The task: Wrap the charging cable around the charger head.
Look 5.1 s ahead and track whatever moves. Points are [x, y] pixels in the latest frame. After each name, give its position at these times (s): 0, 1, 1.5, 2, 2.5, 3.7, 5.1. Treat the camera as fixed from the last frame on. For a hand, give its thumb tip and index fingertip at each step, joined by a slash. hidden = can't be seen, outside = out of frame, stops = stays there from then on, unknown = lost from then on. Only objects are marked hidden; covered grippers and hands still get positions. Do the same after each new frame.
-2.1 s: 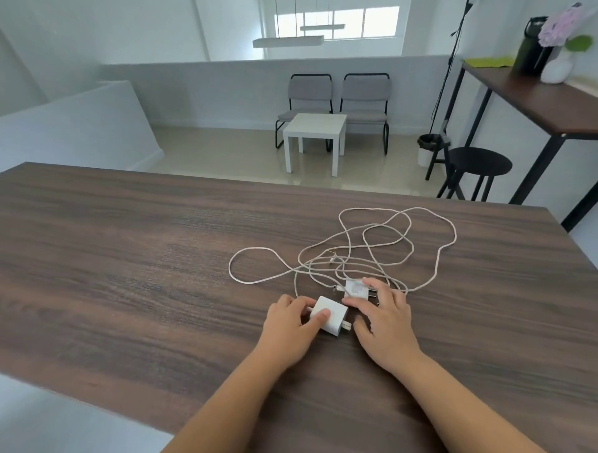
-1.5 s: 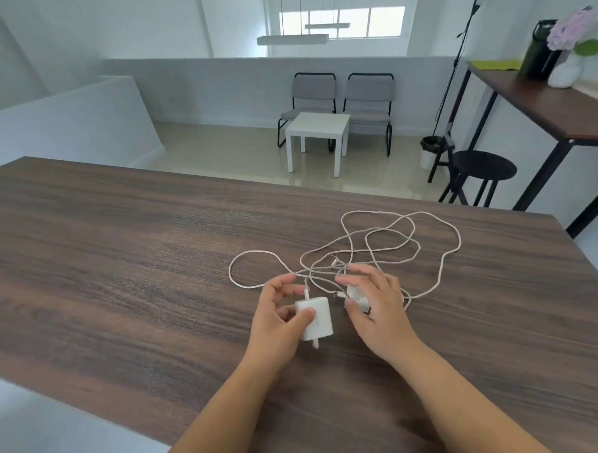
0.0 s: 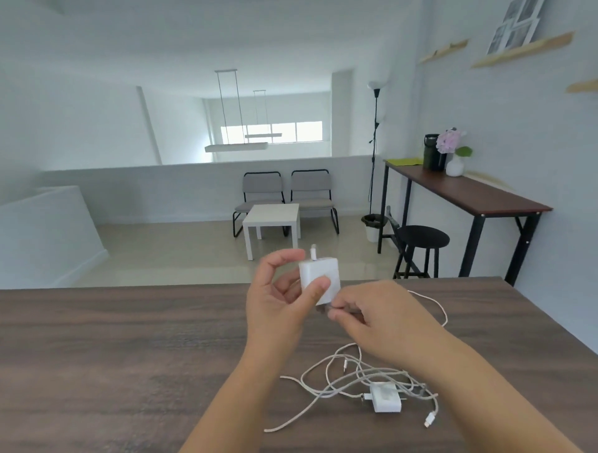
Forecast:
white charger with grey cable: [320, 280] [323, 348] [291, 321] [270, 308] [286, 326] [303, 312] [292, 314]
left hand: [324, 282]/[303, 257] [325, 367]/[317, 325] [293, 337]/[283, 302] [265, 317]/[257, 292] [288, 339]/[279, 301] [297, 327]/[305, 287] [293, 322]/[297, 286]
right hand: [327, 307]/[336, 318] [325, 299]/[332, 295] [306, 311]/[296, 318] [304, 343]/[295, 341] [303, 333]/[312, 338] [314, 273]/[318, 280] [324, 304]/[335, 306]

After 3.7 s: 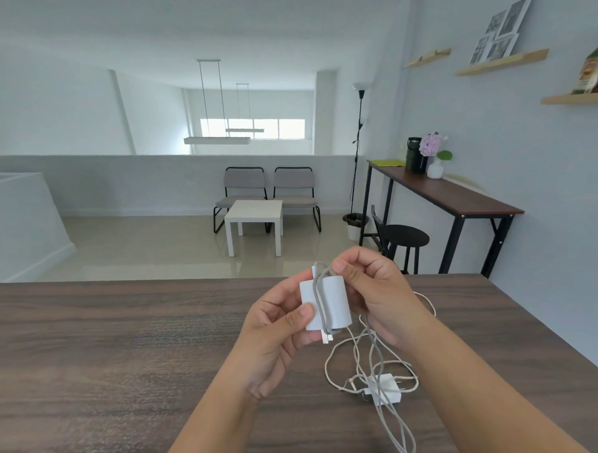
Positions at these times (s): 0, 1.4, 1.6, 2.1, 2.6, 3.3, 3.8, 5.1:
white charger with grey cable: [325, 303] [311, 304] [317, 316] [318, 326] [324, 319] [306, 231] [291, 221] [307, 246]
left hand: [323, 317]/[322, 277] [307, 314]/[313, 277] [310, 323]/[318, 285] [308, 329]/[318, 291] [312, 324]/[319, 278] [299, 240]/[293, 210] [289, 228]/[279, 200] [302, 251]/[298, 227]
right hand: [332, 263]/[336, 271] [344, 294]/[355, 297] [338, 283]/[346, 283] [330, 283]/[328, 281] [327, 289]/[319, 292] [348, 337]/[337, 321] [415, 337]/[403, 328] [342, 280]/[328, 280]

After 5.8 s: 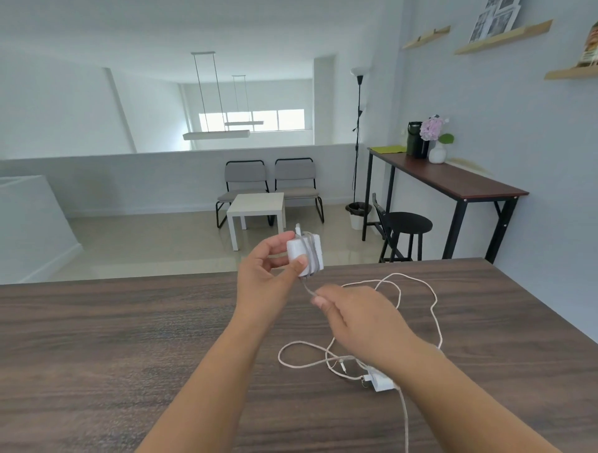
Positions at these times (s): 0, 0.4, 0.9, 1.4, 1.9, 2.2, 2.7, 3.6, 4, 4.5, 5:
white charger with grey cable: [306, 254] [319, 281] [321, 293] [310, 264] [300, 268] [310, 278] [313, 288] [328, 314] [301, 271] [275, 247] [297, 219]
left hand: [303, 258]/[296, 236] [315, 283]/[319, 253] [308, 294]/[322, 262] [297, 267]/[296, 245] [290, 265]/[286, 248] [307, 274]/[308, 254] [316, 289]/[314, 273] [329, 325]/[324, 289] [292, 274]/[290, 262] [263, 247]/[261, 240] [286, 219]/[283, 214]
right hand: [317, 294]/[317, 301] [333, 252]/[335, 256] [326, 254]/[328, 265] [326, 280]/[315, 285] [324, 295]/[323, 301] [326, 293]/[329, 297] [323, 307]/[320, 315] [332, 284]/[331, 284] [321, 302]/[305, 300] [359, 308]/[357, 332] [323, 271]/[310, 258]

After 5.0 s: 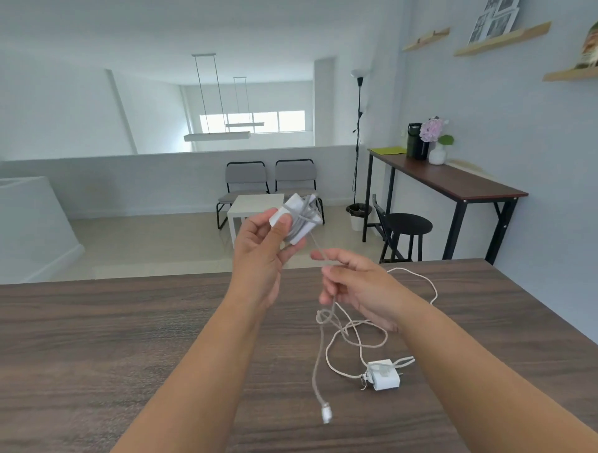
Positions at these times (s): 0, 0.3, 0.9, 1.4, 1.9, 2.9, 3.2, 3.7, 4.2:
white charger with grey cable: [296, 219] [281, 184] [326, 234] [307, 223] [314, 257] [328, 292] [326, 294] [285, 257] [233, 218]
left hand: [286, 218]/[282, 213] [283, 187]/[268, 172] [320, 239]/[320, 208] [301, 231]/[292, 210] [314, 266]/[301, 239] [319, 302]/[321, 271] [316, 298]/[318, 277] [276, 261]/[280, 242] [222, 227]/[230, 209]
right hand: [322, 269]/[310, 256] [305, 230]/[299, 242] [330, 204]/[331, 202] [318, 263]/[302, 256] [316, 284]/[315, 290] [325, 296]/[322, 314] [327, 294]/[323, 316] [374, 314]/[374, 333] [404, 338]/[410, 359]

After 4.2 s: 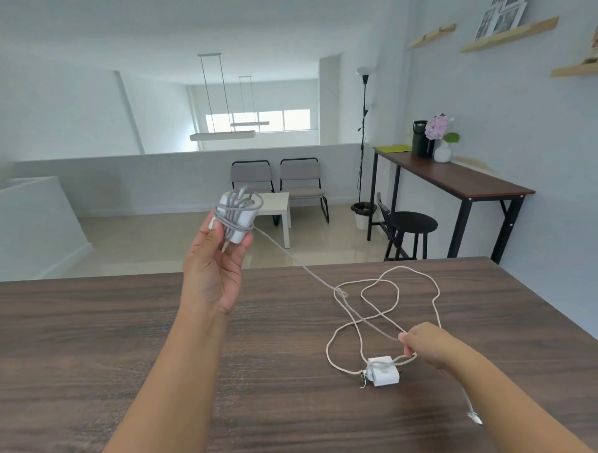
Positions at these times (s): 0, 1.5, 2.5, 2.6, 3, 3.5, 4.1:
white charger with grey cable: [235, 216] [319, 290] [318, 286] [317, 285] [314, 287] [323, 299] [327, 296]
left hand: [224, 224]/[232, 207] [311, 291]/[316, 266] [313, 290]/[312, 267] [313, 290]/[308, 267] [309, 295]/[302, 272] [319, 304]/[319, 271] [319, 297]/[322, 275]
right hand: [405, 335]/[411, 355] [328, 261]/[324, 264] [341, 243]/[331, 240] [335, 244]/[333, 242] [325, 263]/[313, 267] [321, 279]/[324, 285] [338, 291]/[329, 287]

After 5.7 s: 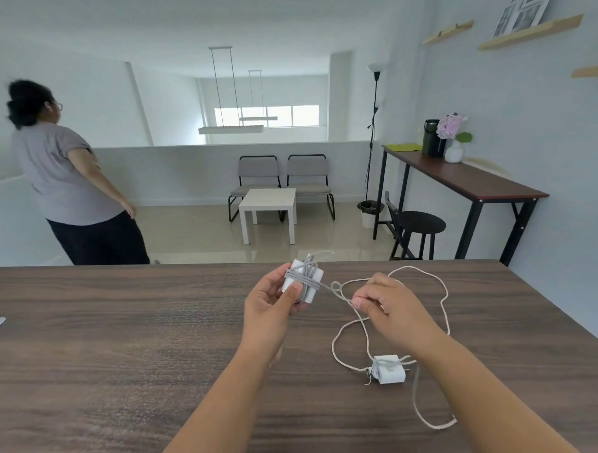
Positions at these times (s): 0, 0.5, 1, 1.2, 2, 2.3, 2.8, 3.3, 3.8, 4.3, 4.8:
white charger with grey cable: [303, 280] [294, 276] [319, 296] [334, 310] [337, 289] [333, 285] [333, 295] [306, 290] [328, 310] [331, 312] [316, 292]
left hand: [298, 285]/[294, 266] [292, 280]/[285, 260] [315, 309]/[320, 283] [328, 319]/[337, 293] [332, 293]/[323, 273] [329, 289]/[332, 274] [333, 298]/[332, 281] [313, 299]/[299, 271] [325, 322]/[327, 282] [326, 321]/[324, 293] [311, 301]/[307, 276]
right hand: [355, 299]/[353, 307] [364, 304]/[366, 306] [345, 309]/[350, 315] [342, 289]/[344, 294] [341, 272]/[334, 274] [353, 279]/[333, 280] [361, 281]/[357, 272] [340, 313]/[339, 323] [337, 288]/[337, 298] [335, 266]/[331, 276] [325, 270]/[316, 280]

